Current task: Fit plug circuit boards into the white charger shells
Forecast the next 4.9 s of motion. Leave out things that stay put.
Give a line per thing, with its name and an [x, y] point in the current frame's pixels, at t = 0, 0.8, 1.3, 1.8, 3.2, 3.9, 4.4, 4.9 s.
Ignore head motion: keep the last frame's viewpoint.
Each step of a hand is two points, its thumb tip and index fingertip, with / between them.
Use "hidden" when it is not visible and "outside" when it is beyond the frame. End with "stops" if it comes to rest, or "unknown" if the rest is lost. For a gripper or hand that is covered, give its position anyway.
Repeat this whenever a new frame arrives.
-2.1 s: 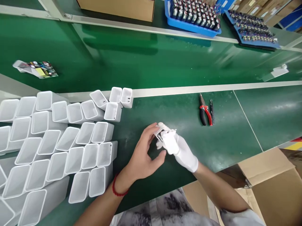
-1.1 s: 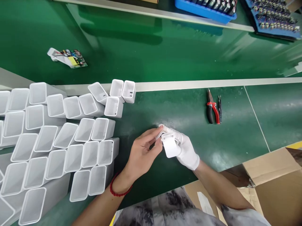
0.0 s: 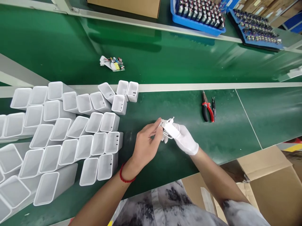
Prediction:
white charger with plug cap: [169, 129] [166, 85] [164, 58] [214, 61] stops
white charger shell: [119, 104] [119, 104] [119, 104] [132, 111] [167, 135] [166, 137] stops
circuit board with white plug cap: [114, 63] [114, 63] [114, 63] [132, 49] [183, 130] [177, 136] stops
left hand: [161, 128]/[161, 120] [152, 128]/[155, 120] [138, 123]/[133, 106] [135, 128]/[139, 111] [171, 143]/[170, 126] [169, 143]/[170, 125] stops

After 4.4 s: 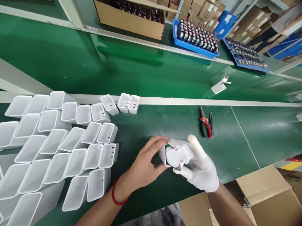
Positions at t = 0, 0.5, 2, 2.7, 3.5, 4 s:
white charger shell: [165, 155] [165, 155] [166, 154] [168, 149] [169, 151] [171, 148]
circuit board with white plug cap: [178, 156] [177, 155] [165, 153] [164, 146] [163, 153] [166, 151]
left hand: [166, 162]/[170, 143] [165, 160]/[170, 143] [166, 159]/[167, 143] [160, 150]/[161, 136] [164, 155]/[167, 139] [166, 151]/[168, 136]
right hand: [176, 168]/[192, 137] [176, 169]/[191, 139] [176, 165]/[166, 137] [172, 157]/[161, 134] [165, 156]/[159, 140] [169, 153]/[163, 135]

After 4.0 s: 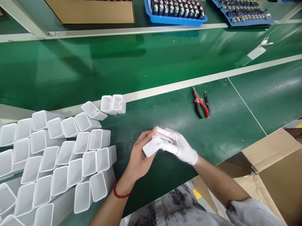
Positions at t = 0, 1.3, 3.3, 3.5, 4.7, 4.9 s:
white charger shell: [163, 139] [170, 139] hidden [136, 73] [202, 63] [202, 63]
circuit board with white plug cap: [155, 144] [170, 121] hidden [142, 56] [207, 53] [207, 53]
circuit board with white plug cap: hidden outside outside outside [86, 67] hidden
left hand: [158, 144]/[158, 128] [154, 146]/[156, 135] unknown
right hand: [160, 145]/[153, 128] [173, 128]/[163, 124] unknown

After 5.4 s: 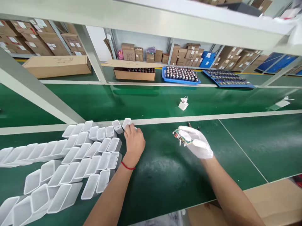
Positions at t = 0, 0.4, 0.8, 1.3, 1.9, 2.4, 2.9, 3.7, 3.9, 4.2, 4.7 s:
white charger shell: [127, 124] [159, 151] [159, 153] [157, 155] [157, 155] [157, 155] [155, 152] [158, 154] [158, 155] [158, 155] [159, 153]
circuit board with white plug cap: [182, 136] [173, 146] [168, 150] [158, 153] [159, 153] [158, 153] [158, 148] [158, 149] [156, 151] [158, 151] [159, 148]
left hand: [140, 134]/[141, 134] [156, 158]/[156, 138] [159, 159]/[159, 144] [155, 159]/[158, 144] [156, 158]/[158, 144] [156, 158]/[158, 144] [158, 157]/[154, 144] [153, 151]/[155, 144] [154, 153]/[156, 145] [154, 154]/[155, 145] [153, 150]/[156, 143]
right hand: [192, 141]/[180, 127] [178, 151]/[174, 136] [171, 157]/[169, 140] [163, 157]/[157, 146] [163, 155]/[157, 147] [162, 155]/[156, 147] [161, 155]/[161, 140] [153, 155]/[153, 150] [154, 155]/[153, 149] [154, 155]/[153, 151] [155, 153]/[153, 147]

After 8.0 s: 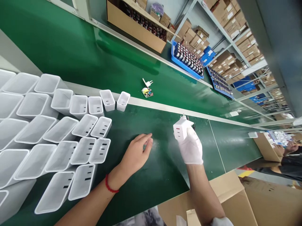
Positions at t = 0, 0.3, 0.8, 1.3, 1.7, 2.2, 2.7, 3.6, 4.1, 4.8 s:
white charger shell: [180, 131] [177, 116] [181, 90] [221, 110] stops
circuit board with white plug cap: [183, 119] [183, 105] [186, 84] [225, 106] stops
white charger shell: [123, 101] [123, 101] [123, 101] [123, 101] [124, 97] [147, 121] [155, 144] stops
circuit board with white plug cap: [148, 90] [148, 90] [148, 90] [177, 88] [192, 94] hidden [223, 154] [179, 145] [169, 145] [165, 146]
left hand: [152, 139]/[154, 134] [151, 139]/[154, 134] [150, 139]/[154, 134] [155, 151]/[159, 141] [123, 112]/[132, 95] [148, 128]/[153, 115] [157, 153]/[160, 137] [160, 159]/[159, 134] [160, 156]/[163, 135] [159, 156]/[163, 135]
right hand: [189, 126]/[185, 120] [180, 117]/[182, 108] [180, 97]/[181, 90] [168, 104]/[162, 94] [168, 99]/[168, 96] [197, 107]/[189, 98] [187, 155]/[194, 121] [179, 158]/[185, 125] [168, 160]/[181, 127] [163, 157]/[182, 132]

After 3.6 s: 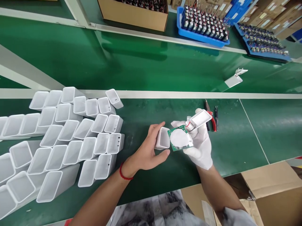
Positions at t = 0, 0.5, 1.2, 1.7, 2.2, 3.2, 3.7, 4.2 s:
white charger shell: [163, 138] [165, 137] [165, 138] [165, 139] [165, 136] [168, 139] [168, 137] [168, 136]
circuit board with white plug cap: [181, 137] [175, 137] [172, 138] [171, 138] [170, 131] [166, 137] [168, 132] [168, 129]
left hand: [169, 150]/[166, 125] [169, 147]/[169, 126] [169, 147]/[170, 126] [167, 146]/[170, 126] [168, 144]/[166, 125] [163, 136]/[165, 126] [163, 135]/[165, 125] [162, 133]/[163, 124]
right hand: [185, 150]/[195, 111] [176, 151]/[190, 114] [172, 148]/[189, 121] [171, 145]/[175, 124] [165, 138]/[161, 125] [164, 140]/[160, 128] [163, 140]/[159, 126] [167, 135]/[160, 124]

